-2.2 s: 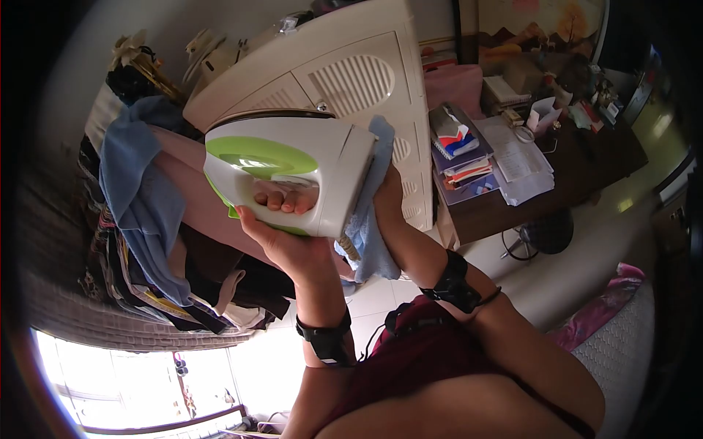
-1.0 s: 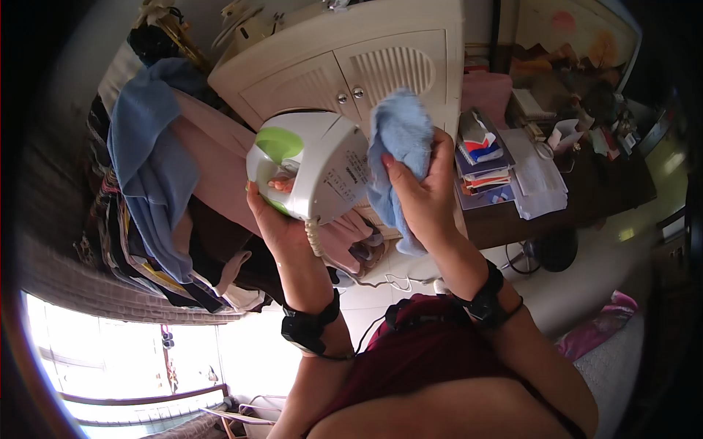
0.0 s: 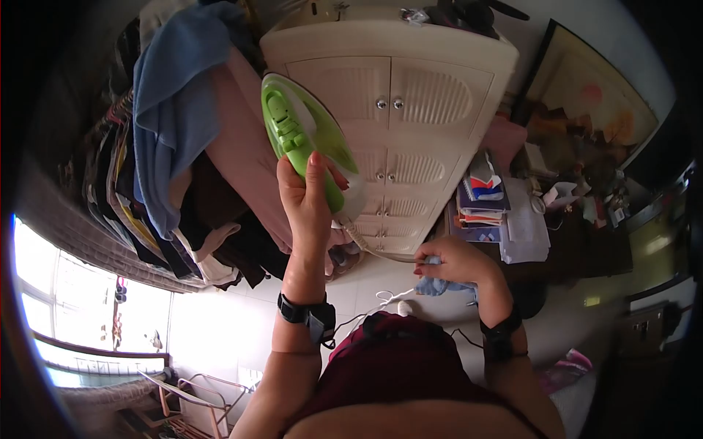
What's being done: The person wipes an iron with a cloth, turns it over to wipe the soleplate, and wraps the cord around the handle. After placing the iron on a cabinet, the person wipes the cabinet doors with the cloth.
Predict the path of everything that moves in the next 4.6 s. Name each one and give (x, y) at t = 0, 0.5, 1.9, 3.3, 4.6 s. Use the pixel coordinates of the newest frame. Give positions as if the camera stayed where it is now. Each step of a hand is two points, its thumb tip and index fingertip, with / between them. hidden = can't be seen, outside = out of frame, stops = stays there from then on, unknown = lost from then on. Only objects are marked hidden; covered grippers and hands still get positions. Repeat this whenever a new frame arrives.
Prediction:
green and white iron: (314, 148) (321, 170) (257, 227) (239, 229) (241, 217)
light blue cloth: (442, 283) (412, 267) (301, 293) (281, 299) (278, 284)
left hand: (312, 154)/(320, 153) (302, 181)/(323, 181) (227, 282)/(282, 239) (218, 288)/(267, 234) (219, 271)/(266, 224)
right hand: (418, 275)/(418, 265) (401, 256)/(398, 246) (275, 252)/(287, 237) (259, 260)/(268, 236) (256, 243)/(267, 222)

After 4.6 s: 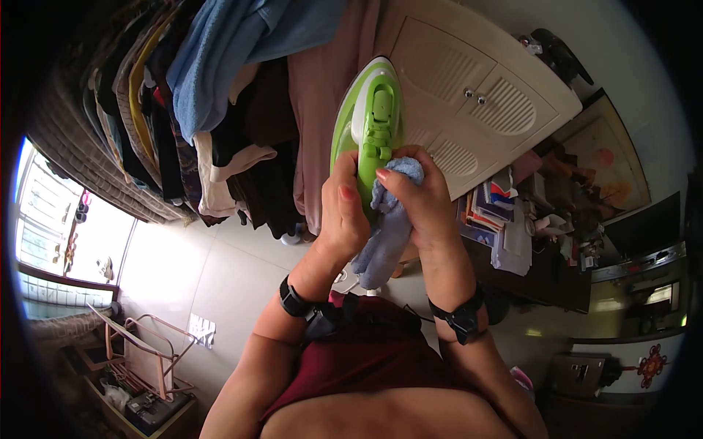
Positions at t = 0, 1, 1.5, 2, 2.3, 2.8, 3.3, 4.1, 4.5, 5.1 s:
green and white iron: (369, 137) (403, 132) (450, 145) (506, 137) (520, 165) (512, 200) (496, 193) (482, 179) (425, 169) (417, 214)
light blue cloth: (388, 225) (407, 207) (458, 237) (476, 281) (543, 243) (530, 166) (514, 175) (478, 215) (458, 234) (502, 185)
left hand: (341, 190)/(370, 157) (368, 188)/(390, 157) (408, 149)/(436, 146) (503, 136)/(486, 132) (528, 177)/(497, 161) (519, 209)/(497, 196) (479, 197)/(475, 193) (451, 152)/(464, 161) (382, 118)/(415, 148) (412, 170)/(412, 202)
right hand: (382, 172)/(391, 154) (407, 174)/(422, 164) (467, 207)/(467, 196) (466, 273)/(461, 265) (539, 221)/(536, 214) (524, 167)/(538, 159) (502, 133)/(502, 132) (405, 201)/(401, 164) (440, 219)/(440, 209) (473, 227)/(471, 223)

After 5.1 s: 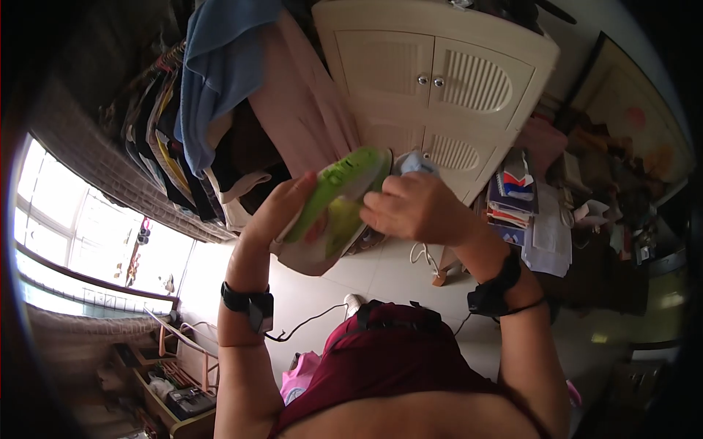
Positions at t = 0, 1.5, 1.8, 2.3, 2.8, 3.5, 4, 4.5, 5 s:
green and white iron: (330, 211) (315, 179) (318, 164) (357, 205) (340, 169) (355, 138) (361, 134) (369, 135) (390, 178)
light blue cloth: (415, 165) (423, 224) (428, 246) (434, 199) (450, 223) (367, 233) (391, 228) (394, 255) (426, 212)
left hand: (309, 173)/(328, 201) (255, 148)/(306, 167) (267, 135)/(301, 151) (347, 201)/(367, 193) (301, 146)/(330, 157) (355, 162)/(350, 149) (364, 147)/(359, 138) (328, 135)/(344, 130) (334, 170)/(355, 161)
right hand: (384, 217)/(374, 212) (404, 219)/(404, 204) (402, 238)/(394, 223) (402, 161)/(395, 148) (415, 202)/(411, 182) (359, 237)/(352, 189) (382, 218)/(385, 186) (382, 229)/(388, 214) (393, 201)/(393, 188)

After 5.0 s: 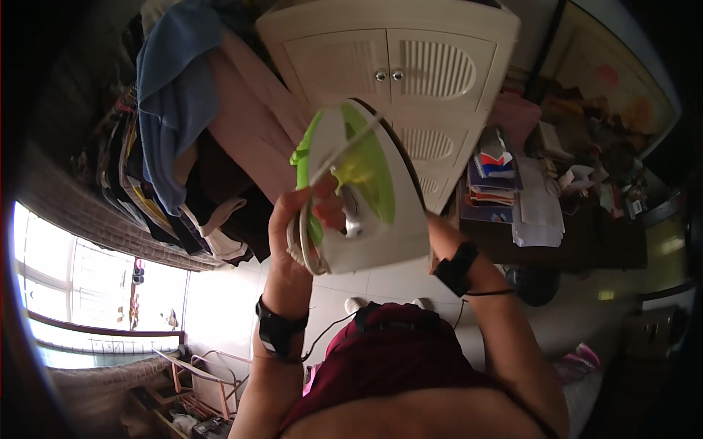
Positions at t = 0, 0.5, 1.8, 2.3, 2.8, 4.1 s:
green and white iron: (357, 192) (363, 253) (336, 219) (336, 185) (329, 169) (350, 166)
light blue cloth: (405, 214) (426, 170) (450, 201) (411, 231) (398, 258) (364, 271)
left hand: (297, 195)/(318, 181) (331, 285)/(352, 247) (314, 246)/(324, 212) (329, 202)/(328, 183) (330, 175)/(327, 166) (320, 157)/(323, 150)
right hand: (371, 205)/(368, 192) (390, 147)/(394, 137) (408, 169)/(411, 163) (380, 188)/(373, 189) (344, 228)/(355, 212) (348, 250)/(352, 240)

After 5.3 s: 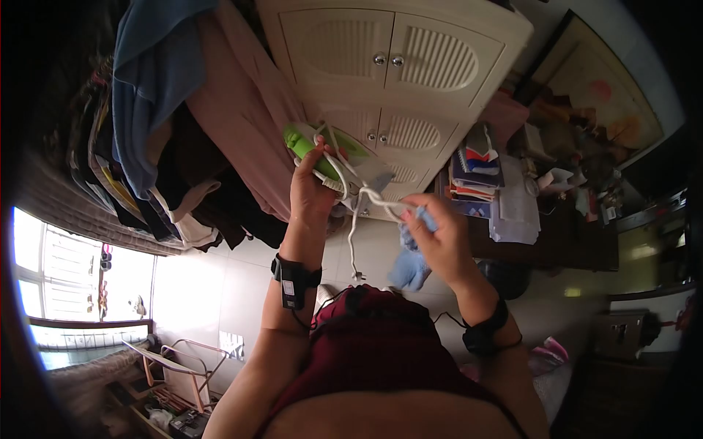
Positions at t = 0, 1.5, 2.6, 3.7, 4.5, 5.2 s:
green and white iron: (338, 161) (329, 152) (383, 233) (300, 173) (300, 174) (352, 188)
light blue cloth: (411, 258) (393, 256) (427, 183) (400, 266) (375, 269) (350, 273)
left hand: (316, 145)/(319, 139) (307, 131)/(308, 122) (364, 270)/(382, 242) (319, 174)/(311, 163) (282, 157)/(293, 150) (316, 173)/(330, 171)
right hand: (406, 216)/(406, 203) (371, 211)/(380, 190) (397, 150)/(396, 142) (356, 241)/(352, 238) (354, 250)/(349, 245) (343, 217)/(334, 204)

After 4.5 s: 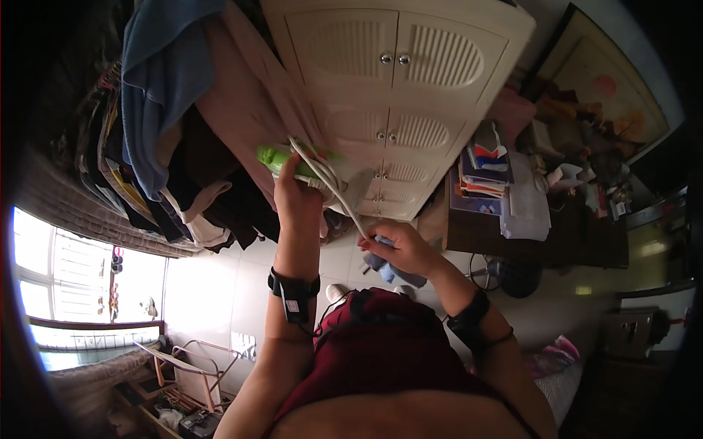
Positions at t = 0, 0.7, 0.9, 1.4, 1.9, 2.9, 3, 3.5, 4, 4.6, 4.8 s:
green and white iron: (311, 172) (362, 185) (378, 187) (371, 187) (369, 184) (366, 186) (369, 187) (364, 186) (367, 189) (367, 196) (368, 201)
light blue cloth: (387, 266) (361, 270) (365, 272) (421, 235) (400, 262) (403, 248) (400, 254) (391, 236) (388, 264) (397, 261) (400, 255)
left hand: (293, 156)/(303, 149) (326, 170)/(340, 168) (362, 186)/(371, 172) (397, 207)/(390, 181) (402, 228)/(383, 200) (373, 177)/(383, 188) (372, 179)/(381, 189) (375, 182)/(373, 173) (370, 176)/(368, 169) (383, 191)/(382, 182) (382, 195)/(382, 183)
right hand: (365, 247)/(361, 242) (354, 214)/(345, 202) (385, 200)/(363, 194) (432, 196)/(411, 209) (386, 201)/(378, 204) (388, 198)/(388, 206) (388, 200)/(395, 207) (384, 234)/(387, 202) (376, 249)/(385, 239) (381, 263)/(397, 247) (378, 259)/(398, 203)

